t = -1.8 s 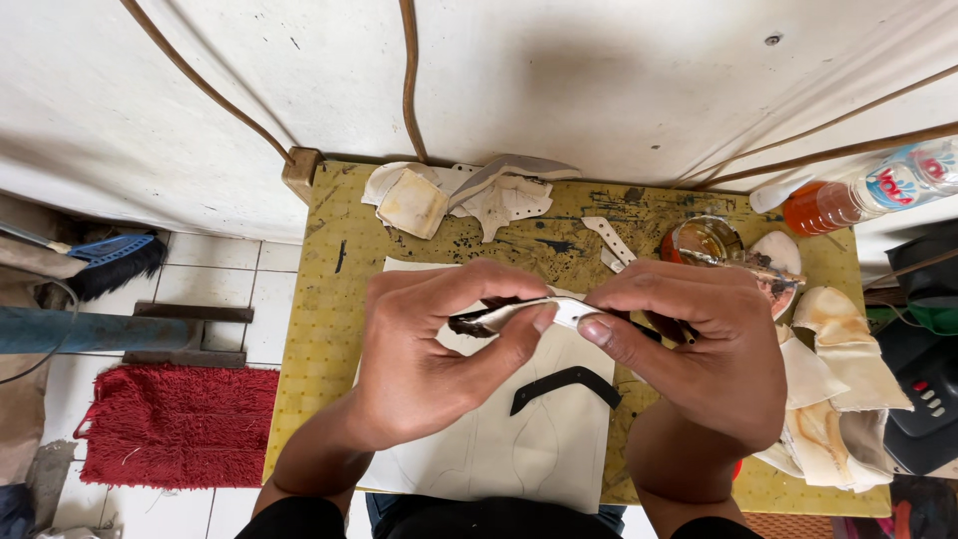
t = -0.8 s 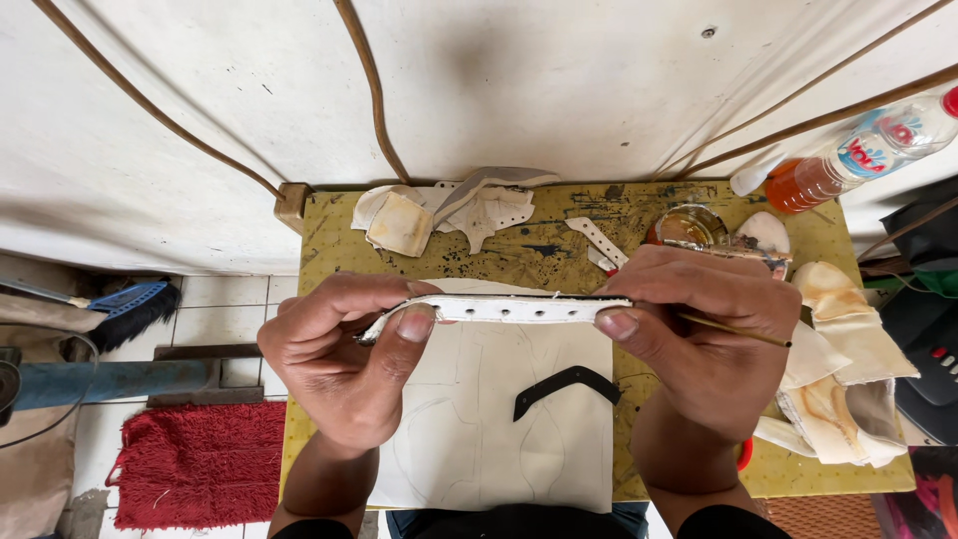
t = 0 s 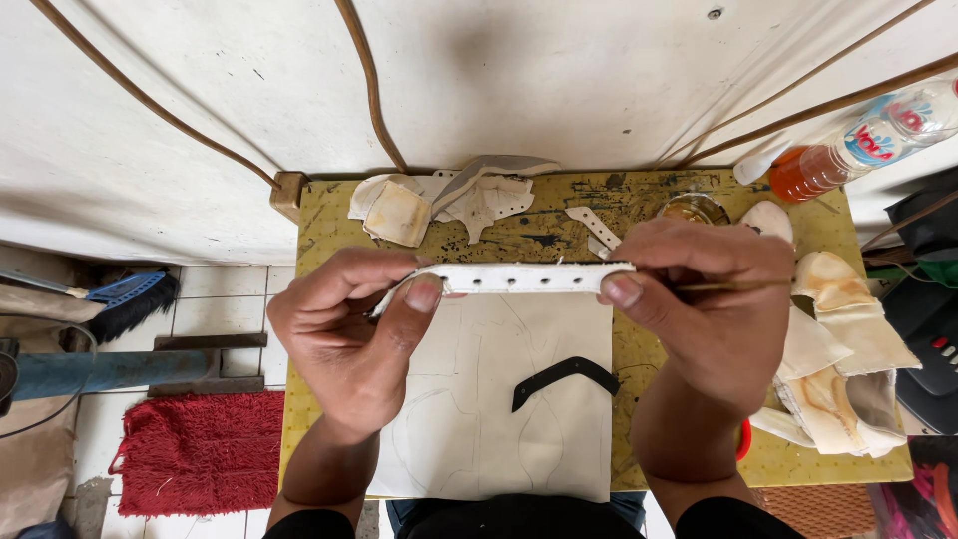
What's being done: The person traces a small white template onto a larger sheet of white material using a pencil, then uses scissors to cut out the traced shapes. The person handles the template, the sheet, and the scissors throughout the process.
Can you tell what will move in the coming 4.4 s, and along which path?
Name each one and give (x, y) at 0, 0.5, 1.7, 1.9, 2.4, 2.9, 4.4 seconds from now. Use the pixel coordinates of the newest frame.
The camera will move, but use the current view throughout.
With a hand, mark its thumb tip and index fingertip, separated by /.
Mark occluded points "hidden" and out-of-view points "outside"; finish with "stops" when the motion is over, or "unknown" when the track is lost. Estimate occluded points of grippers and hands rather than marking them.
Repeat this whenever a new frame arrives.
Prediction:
white eyelet strip template: (494, 279) (485, 250) (484, 247) (489, 251) (533, 272) (469, 402) (458, 396)
black angled strip piece: hidden hidden hidden hidden (420, 306) (461, 398) hidden
thin yellow pencil stick: (726, 286) (698, 252) (708, 255) (710, 255) (742, 270) (526, 340) (500, 369)
left hand: (435, 286)/(419, 274) (434, 248)/(425, 246) (429, 247)/(420, 244) (436, 253)/(423, 248) (478, 285)/(468, 268) (448, 438)/(439, 455) (455, 406)/(462, 406)
right hand: (608, 284)/(613, 270) (595, 271)/(592, 264) (602, 269)/(608, 256) (602, 265)/(609, 259) (654, 289)/(642, 271) (506, 371)/(531, 381) (486, 379)/(485, 381)

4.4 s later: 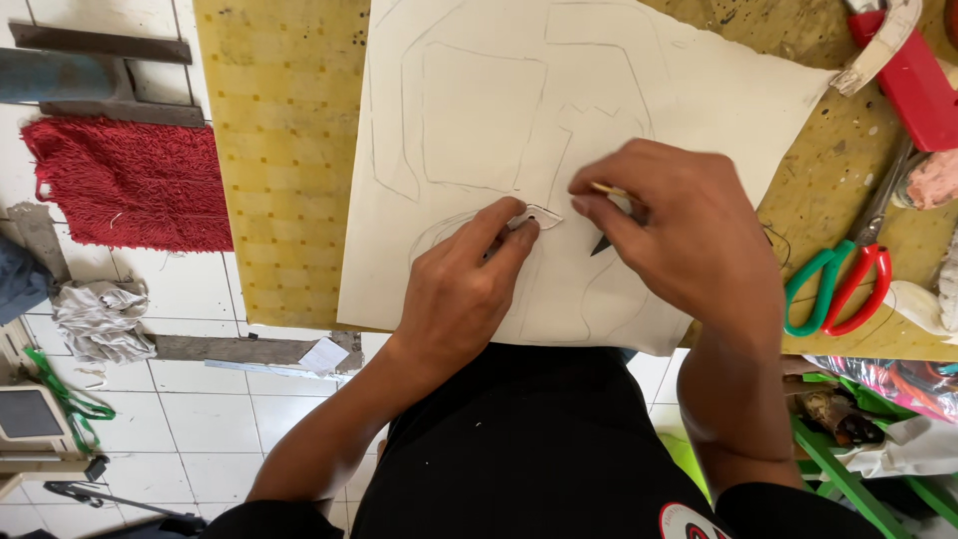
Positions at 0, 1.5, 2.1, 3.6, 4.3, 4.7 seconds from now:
white eyelet strip template: (521, 219) (507, 227) (503, 230) stops
thin yellow pencil stick: (608, 190) (563, 235) (566, 233) (571, 235) (576, 235) (533, 232)
left hand: (514, 233)/(526, 236) (495, 243)/(502, 239) (494, 240)/(522, 231) (501, 246)/(516, 230) stops
right hand: (579, 204)/(575, 204) (557, 222)/(536, 222) (559, 225)/(537, 224) (545, 231)/(548, 239) (548, 229)/(548, 240) (548, 232)/(531, 236)

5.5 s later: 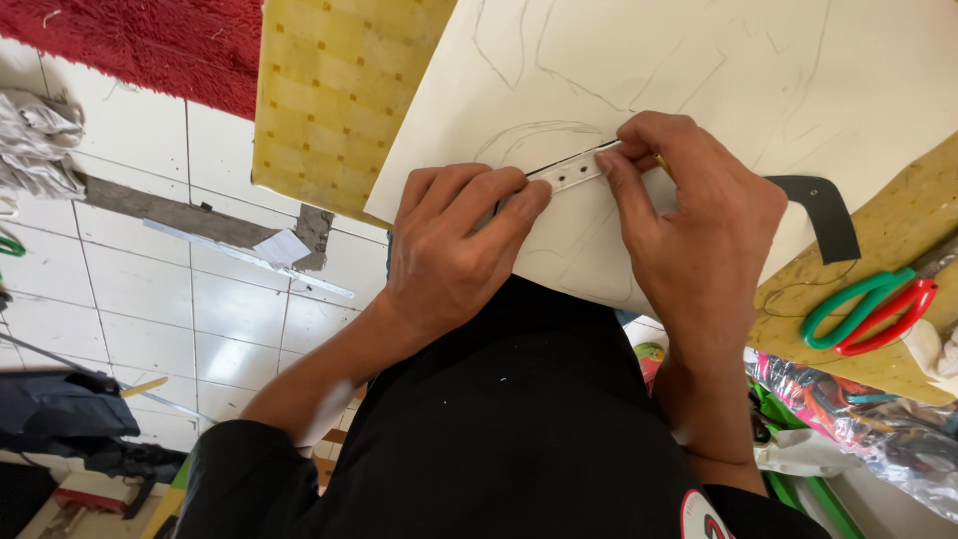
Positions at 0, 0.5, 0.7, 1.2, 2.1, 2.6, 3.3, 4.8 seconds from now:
left hand: (531, 184)/(542, 199) (530, 213)/(520, 210) (542, 207)/(513, 223) (534, 199)/(509, 227) (532, 190)/(520, 205) (534, 192)/(520, 205) (512, 202)/(505, 210) (511, 199)/(512, 216)
right hand: (610, 152)/(623, 148) (575, 168)/(624, 154) (579, 169)/(623, 155) (582, 170)/(625, 157) (566, 183)/(626, 160) (568, 188)/(625, 164) (534, 173)/(615, 153) (538, 176)/(614, 160)

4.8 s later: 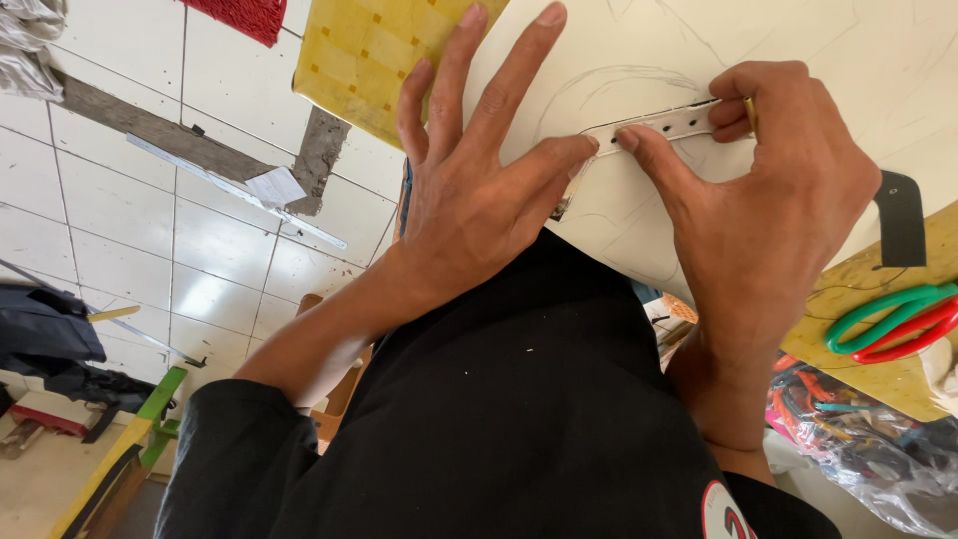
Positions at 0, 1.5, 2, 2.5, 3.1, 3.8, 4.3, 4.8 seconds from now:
thin yellow pencil stick: (750, 112) (738, 111) (733, 109) (733, 110) (724, 105) (725, 109) (688, 146) (647, 188)
left hand: (587, 145)/(581, 165) (590, 159)/(580, 155) (585, 155)/(581, 158) (585, 159)/(585, 155) (589, 162)/(585, 154) (576, 184)/(581, 160) (564, 188)/(576, 153) (566, 188)/(580, 152)
right hand: (616, 124)/(714, 113) (611, 131)/(713, 112) (585, 127)/(712, 114) (580, 133)/(712, 114) (567, 146)/(714, 111) (572, 143)/(714, 115) (848, 147)/(761, 155) (671, 208)/(642, 190)

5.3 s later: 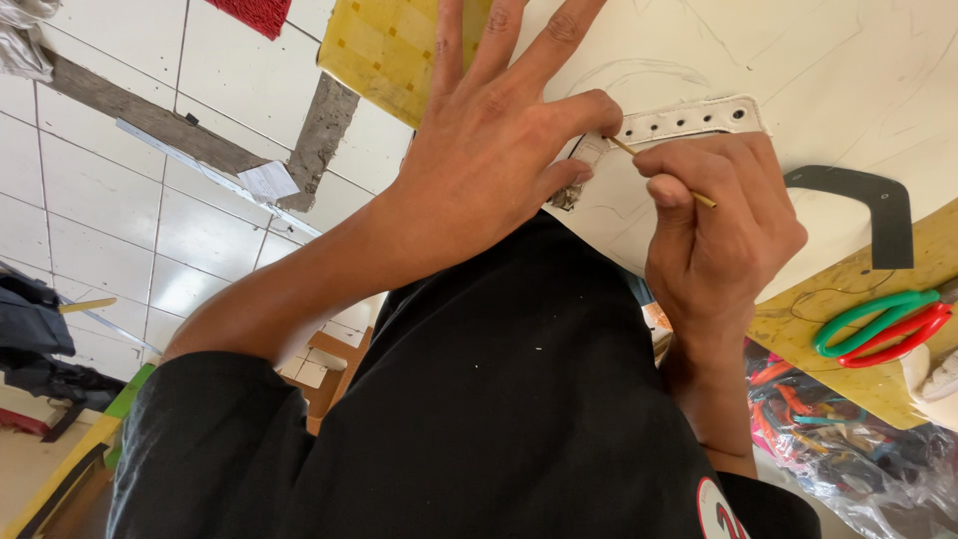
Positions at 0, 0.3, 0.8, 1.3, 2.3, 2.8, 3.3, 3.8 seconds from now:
white eyelet strip template: (654, 124) (654, 124) (653, 124) (653, 125) (652, 118) (655, 115) (639, 130) (778, 128)
thin yellow pencil stick: (662, 171) (659, 171) (659, 170) (656, 171) (686, 166) hidden hidden hidden
left hand: (587, 180)/(597, 148) (584, 179)/(599, 147) (586, 179)/(602, 147) (587, 180)/(602, 148) (590, 176)/(601, 149) (622, 194)/(623, 160) outside/(673, 519) (467, 260)/(480, 213)
right hand: (668, 187)/(651, 170) (663, 185)/(645, 173) (663, 180)/(641, 172) (655, 183)/(638, 172) (698, 179)/(668, 169) (738, 147)/(756, 109) (717, 194)/(733, 157) (841, 230)/(835, 231)

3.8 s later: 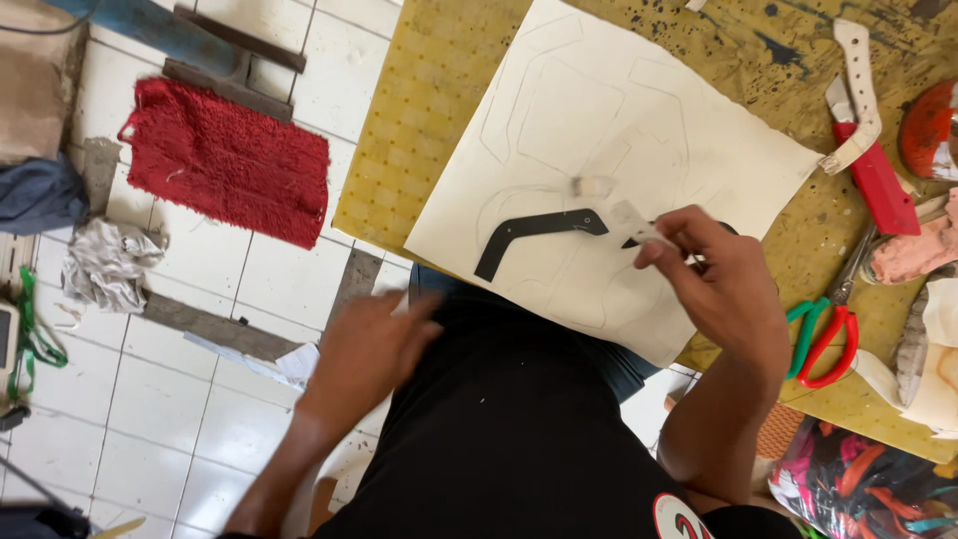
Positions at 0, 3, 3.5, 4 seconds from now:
white eyelet strip template: (620, 214) (796, 126) stops
left hand: (436, 338)/(440, 305) (500, 330)/(509, 318) (571, 284)/(591, 269) (636, 107)/(657, 84)
right hand: (650, 251)/(653, 255) (753, 291)/(771, 244) (872, 240)/(856, 194) (834, 219)/(833, 191)

